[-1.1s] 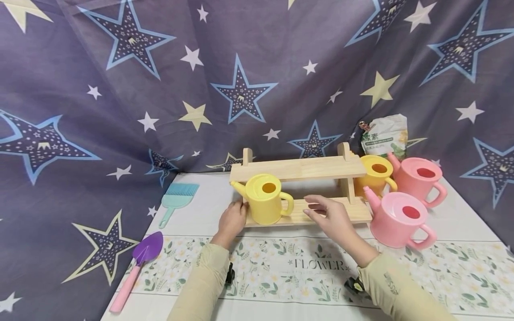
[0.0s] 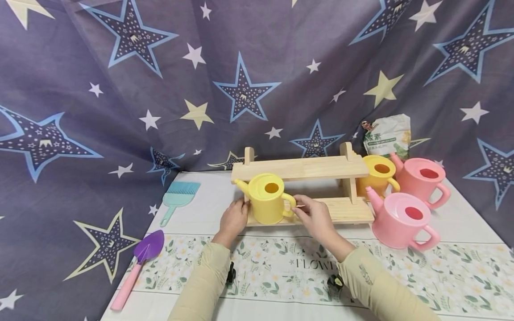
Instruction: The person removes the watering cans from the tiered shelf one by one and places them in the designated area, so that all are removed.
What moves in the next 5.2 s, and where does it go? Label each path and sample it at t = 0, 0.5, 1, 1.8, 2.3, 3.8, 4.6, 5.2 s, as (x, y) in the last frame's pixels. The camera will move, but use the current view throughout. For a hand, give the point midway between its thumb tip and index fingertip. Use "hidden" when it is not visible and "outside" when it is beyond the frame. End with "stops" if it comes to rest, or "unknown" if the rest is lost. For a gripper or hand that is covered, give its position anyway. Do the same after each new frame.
light yellow watering can: (267, 199) (273, 201) (291, 201) (330, 200) (361, 195) (470, 194) (458, 217) (452, 222)
right hand: (286, 202) (294, 206) (313, 209) (354, 211) (390, 211) (507, 216) (490, 231) (478, 237)

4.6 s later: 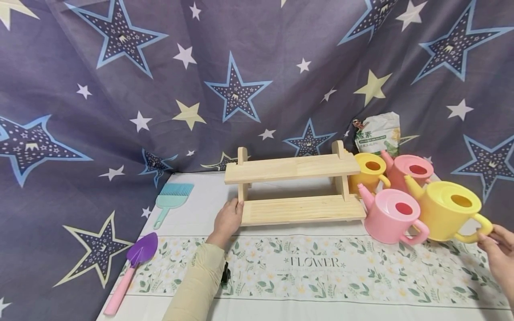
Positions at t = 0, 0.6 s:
right hand: (476, 224) (465, 230)

